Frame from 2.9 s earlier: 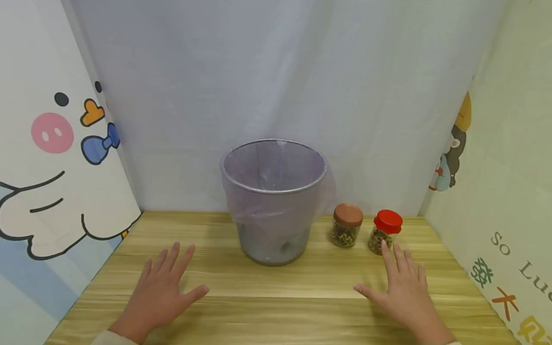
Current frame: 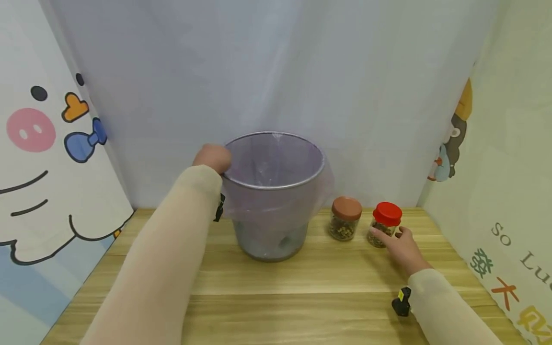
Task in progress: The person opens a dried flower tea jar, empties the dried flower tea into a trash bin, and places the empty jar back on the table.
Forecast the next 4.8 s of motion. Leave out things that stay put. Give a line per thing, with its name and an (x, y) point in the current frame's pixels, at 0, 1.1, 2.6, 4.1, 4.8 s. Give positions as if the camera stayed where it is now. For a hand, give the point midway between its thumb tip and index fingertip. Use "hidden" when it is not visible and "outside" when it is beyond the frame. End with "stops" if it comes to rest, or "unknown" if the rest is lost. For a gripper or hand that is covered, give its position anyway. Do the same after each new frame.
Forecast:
clear jar of dried flower tea: (381, 231) (379, 231) (373, 225) (347, 229) (325, 241)
red jar lid: (387, 213) (386, 212) (380, 205) (353, 208) (327, 221)
right hand: (379, 224) (362, 214) (358, 211) (329, 219) (307, 233)

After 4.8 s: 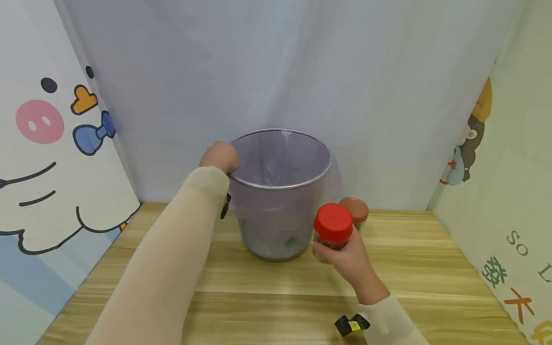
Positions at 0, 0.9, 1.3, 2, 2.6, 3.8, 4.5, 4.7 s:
clear jar of dried flower tea: (329, 243) (312, 256) (306, 266) (302, 272) (301, 272) (298, 283) (294, 293) (293, 297)
red jar lid: (333, 222) (314, 233) (305, 244) (299, 251) (295, 253) (282, 273) (274, 288) (274, 294)
left hand: (228, 162) (229, 162) (229, 161) (225, 148) (237, 145) (285, 257) (284, 274) (285, 279)
right hand: (311, 233) (293, 247) (285, 253) (280, 256) (278, 258) (274, 275) (272, 288) (267, 291)

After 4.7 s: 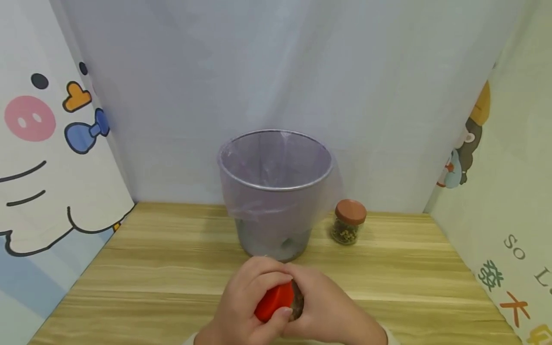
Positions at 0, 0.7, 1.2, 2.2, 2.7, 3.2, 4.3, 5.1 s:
clear jar of dried flower tea: (292, 302) (288, 300) (287, 301) (291, 300) (291, 313) (288, 308) (284, 294) (284, 292)
red jar lid: (273, 300) (270, 296) (269, 297) (272, 296) (271, 308) (269, 301) (265, 285) (265, 281)
left hand: (284, 284) (279, 277) (275, 278) (285, 280) (284, 294) (282, 286) (277, 265) (276, 261)
right hand: (265, 296) (262, 293) (260, 292) (265, 295) (264, 312) (262, 304) (265, 286) (263, 286)

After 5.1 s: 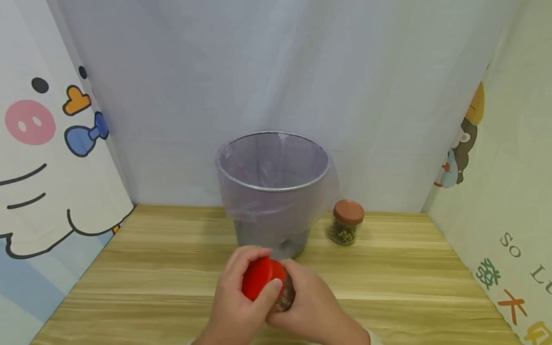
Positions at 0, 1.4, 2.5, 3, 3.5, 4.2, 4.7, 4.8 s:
red jar lid: (263, 280) (261, 287) (259, 273) (237, 270) (224, 246) (217, 225) (215, 219) (214, 215)
left hand: (274, 260) (274, 268) (270, 258) (250, 250) (236, 232) (227, 217) (224, 214) (222, 212)

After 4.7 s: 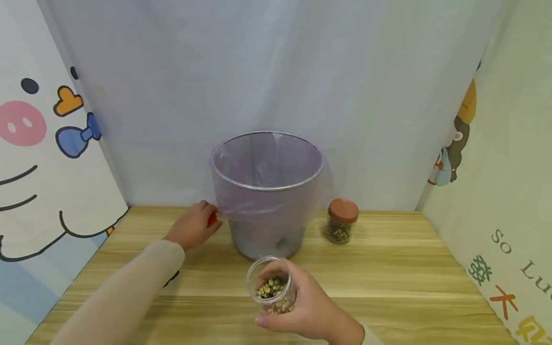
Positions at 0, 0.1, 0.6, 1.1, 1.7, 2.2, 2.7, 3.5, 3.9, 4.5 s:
red jar lid: (208, 219) (207, 216) (205, 218) (205, 229) hidden hidden (203, 233) stops
left hand: (219, 214) (217, 212) (212, 217) (212, 225) (213, 226) (215, 227) (215, 214) (202, 159) (205, 136) (211, 144)

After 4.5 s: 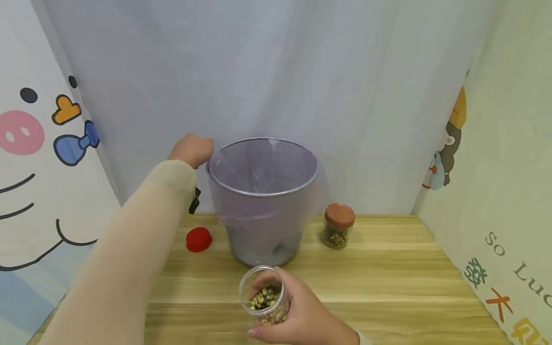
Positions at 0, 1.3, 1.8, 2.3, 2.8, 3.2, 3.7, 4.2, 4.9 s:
clear jar of dried flower tea: (265, 298) (264, 297) (267, 294) (277, 279) (300, 260) (306, 255) (323, 227) (335, 182) (329, 142)
left hand: (208, 150) (218, 165) stops
right hand: (251, 299) (250, 299) (252, 297) (261, 282) (280, 261) (289, 257) (306, 229) (318, 187) (318, 151)

